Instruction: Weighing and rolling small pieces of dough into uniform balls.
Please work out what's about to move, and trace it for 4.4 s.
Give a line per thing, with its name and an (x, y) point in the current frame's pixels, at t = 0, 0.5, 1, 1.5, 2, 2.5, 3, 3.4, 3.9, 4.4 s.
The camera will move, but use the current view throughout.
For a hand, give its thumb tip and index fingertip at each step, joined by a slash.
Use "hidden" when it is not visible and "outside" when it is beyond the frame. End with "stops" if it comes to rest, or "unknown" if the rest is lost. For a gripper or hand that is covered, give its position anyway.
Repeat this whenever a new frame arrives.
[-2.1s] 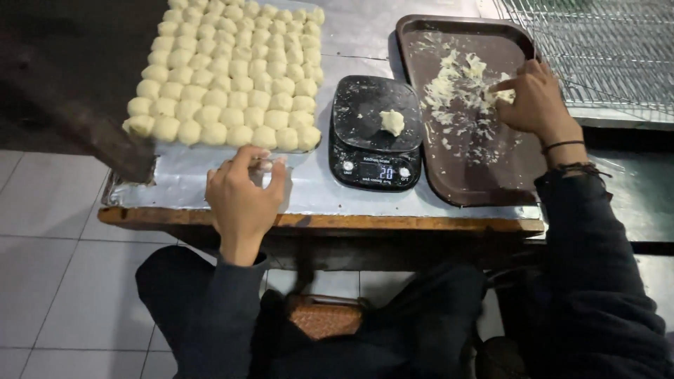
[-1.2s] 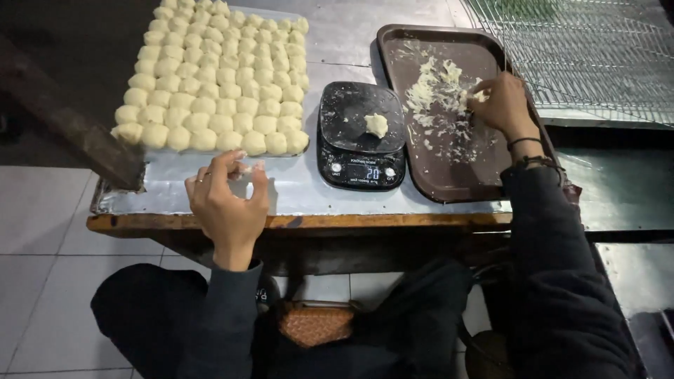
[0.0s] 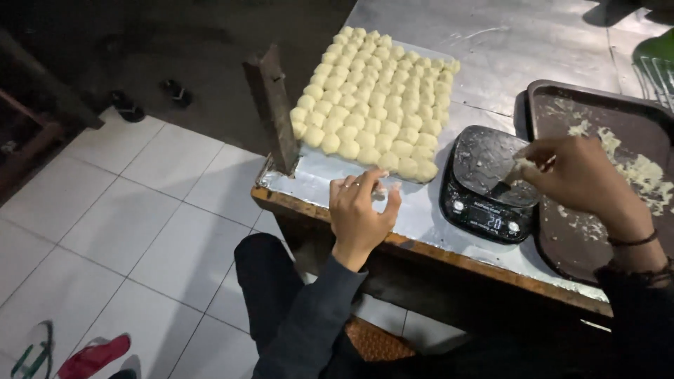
small rough dough ball: (520, 168) (441, 25) (393, 39) (401, 35) (401, 38) stops
sticky lump of dough scraps: hidden hidden hidden hidden hidden hidden (623, 180) (649, 187) (607, 139) (610, 146)
left hand: (393, 186)/(387, 176) (398, 175)/(389, 169) (376, 148)/(380, 151) (384, 149)/(382, 161) (400, 170)/(391, 169) (498, 222)/(489, 207) outside/(673, 222) (662, 227)/(658, 224) (630, 212)/(637, 208) (619, 206)/(616, 208)
right hand: (519, 169)/(515, 172) (445, 22)/outside (388, 36)/(389, 37) (407, 34)/outside (404, 19)/outside (643, 141)/(649, 113) (622, 186)/(617, 187) (640, 191)/(633, 184) (597, 149)/(600, 144) (604, 149)/(599, 147)

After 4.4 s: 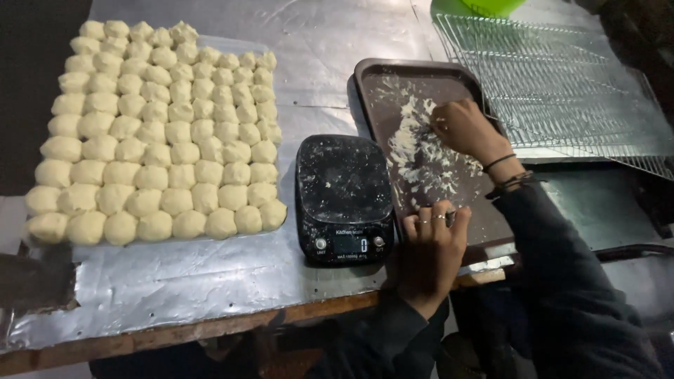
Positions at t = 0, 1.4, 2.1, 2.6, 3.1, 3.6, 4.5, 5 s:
sticky lump of dough scraps: (438, 123) (422, 133) (414, 119) (424, 138) (412, 128) (470, 129) (474, 155) (480, 141)
left hand: (462, 214)/(460, 216) (452, 226)/(464, 239) (459, 219)/(464, 238) (470, 223)/(470, 227) (460, 221)/(460, 235) (454, 220)/(461, 234) (472, 233)/(466, 236) (476, 237)/(463, 237)
right hand: (434, 127)/(430, 124) (418, 140)/(414, 139) (412, 127)/(410, 125) (420, 148)/(417, 143) (407, 137)/(406, 125) (462, 133)/(464, 120) (481, 160)/(472, 158) (484, 144)/(473, 124)

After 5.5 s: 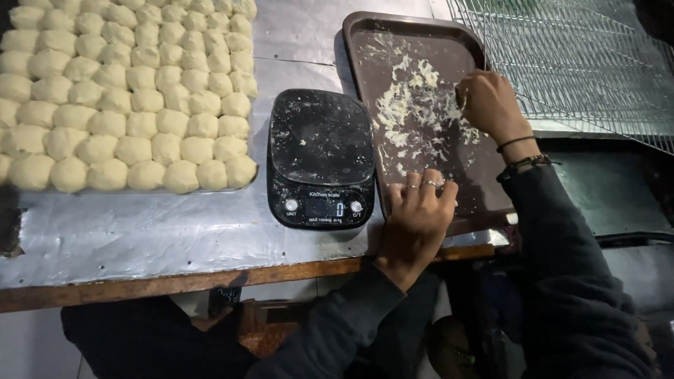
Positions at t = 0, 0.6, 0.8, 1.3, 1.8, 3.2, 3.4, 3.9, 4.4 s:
sticky lump of dough scraps: (462, 100) (474, 116) (478, 102) (473, 110) (477, 119) (467, 118) (465, 116) (486, 107) (481, 122)
left hand: (453, 188)/(441, 197) (451, 191)/(441, 199) (454, 187)/(444, 196) (450, 184)/(446, 199) (462, 191)/(450, 198) (464, 204)/(448, 195) (463, 202)/(448, 194) (459, 207)/(449, 195) (466, 206)/(449, 200)
right hand: (469, 101)/(462, 103) (481, 123)/(483, 125) (473, 115)/(474, 103) (478, 111)/(474, 117) (479, 122)/(468, 118) (467, 124)/(462, 124) (467, 122)/(464, 120) (485, 106)/(483, 109) (479, 137)/(480, 123)

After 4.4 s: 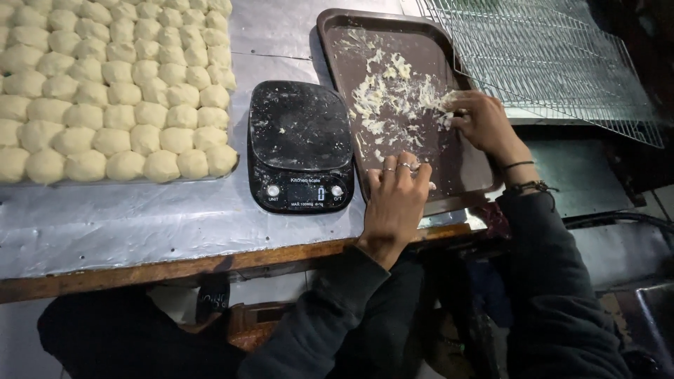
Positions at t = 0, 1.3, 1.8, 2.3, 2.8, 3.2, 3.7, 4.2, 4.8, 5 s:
sticky lump of dough scraps: (449, 109) (421, 83) (426, 89) (400, 58) (372, 61) (322, 72) (266, 41) (240, 29) (297, 95) (304, 101)
left hand: (436, 183)/(419, 177) (414, 174)/(413, 181) (415, 172)/(416, 181) (410, 172)/(409, 180) (424, 175)/(411, 153) (353, 83)/(351, 78) (296, 57)/(286, 27) (288, 67)/(271, 24) (300, 106)/(303, 62) (282, 93)/(308, 82)
right hand: (448, 124)/(448, 110) (416, 82)/(412, 81) (426, 96)/(419, 90) (414, 59)/(412, 62) (415, 70)/(408, 4) (383, 97)/(360, 33) (306, 65)/(316, 10) (357, 58)/(354, 52) (391, 95)/(398, 63) (385, 97)/(391, 66)

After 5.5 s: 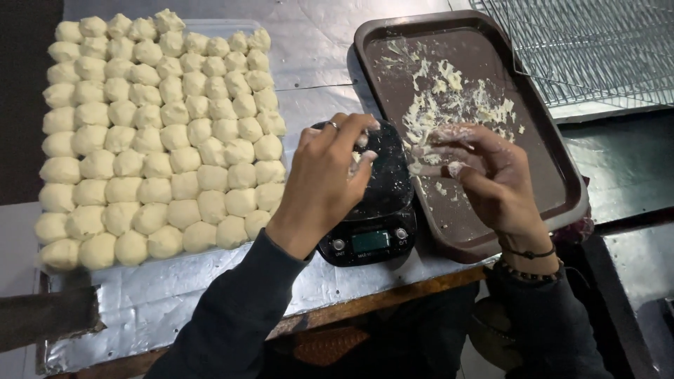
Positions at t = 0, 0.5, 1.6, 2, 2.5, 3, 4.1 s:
sticky lump of dough scraps: (356, 159) (362, 174) (356, 171) stops
smaller bit of dough scraps: hidden hidden hidden hidden (463, 80) (452, 82) (441, 90)
left hand: (369, 156)/(376, 123) (417, 194)/(406, 134) (370, 195)/(370, 141) (354, 167)/(365, 151) (397, 165)/(387, 140) (447, 244)/(436, 263) (433, 238)/(428, 267)
right hand: (455, 171)/(447, 138) (469, 183)/(448, 131) (460, 164)/(453, 123) (530, 138)/(538, 110) (466, 96)/(447, 68) (462, 80)/(452, 95) (456, 92)/(433, 94)

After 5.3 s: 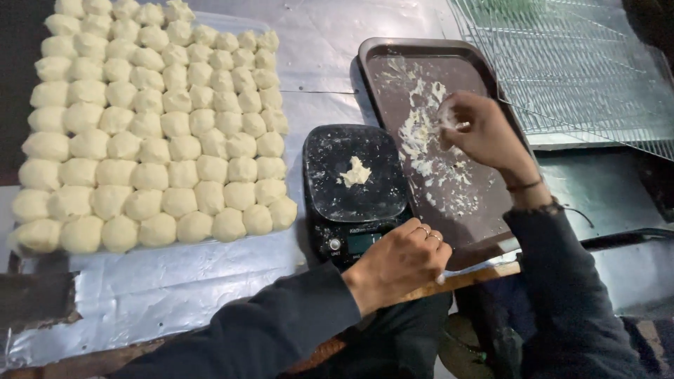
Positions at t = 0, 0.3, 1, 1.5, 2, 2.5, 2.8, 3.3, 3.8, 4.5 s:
smaller bit of dough scraps: (448, 119) (423, 158) (377, 154) (394, 163) (375, 161) (359, 162) (373, 158) (370, 151) (375, 176) (375, 176)
left hand: (438, 262)/(428, 260) (438, 194)/(409, 145) (397, 155)/(390, 126) (428, 190)/(394, 120) (382, 167)/(379, 124) (383, 184)/(365, 119) (399, 168)/(383, 117) (382, 169)/(387, 126) (379, 155)/(391, 129) (351, 157)/(388, 129)
right hand: (444, 136)/(440, 117) (467, 166)/(437, 111) (463, 164)/(434, 114) (484, 136)/(455, 106) (487, 171)/(441, 117) (501, 158)/(480, 111) (518, 150)/(508, 116) (526, 144)/(519, 114) (512, 139)/(512, 134) (446, 149)/(435, 127)

